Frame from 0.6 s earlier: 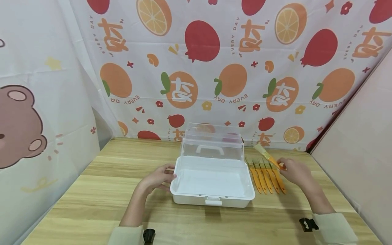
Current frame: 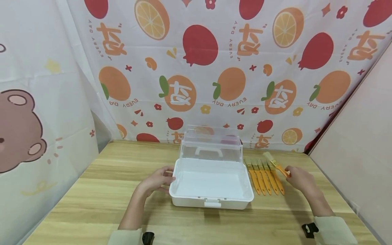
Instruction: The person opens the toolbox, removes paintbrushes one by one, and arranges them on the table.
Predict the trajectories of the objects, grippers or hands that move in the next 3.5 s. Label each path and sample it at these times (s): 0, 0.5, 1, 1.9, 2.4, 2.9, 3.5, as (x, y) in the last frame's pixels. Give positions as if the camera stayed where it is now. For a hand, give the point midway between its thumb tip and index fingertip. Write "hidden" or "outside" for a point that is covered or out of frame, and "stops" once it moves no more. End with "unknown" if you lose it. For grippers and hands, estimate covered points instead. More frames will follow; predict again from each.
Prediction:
wide orange-handled paintbrush: (277, 166) (285, 172) (285, 174) (284, 175) (282, 175) (281, 176) hidden

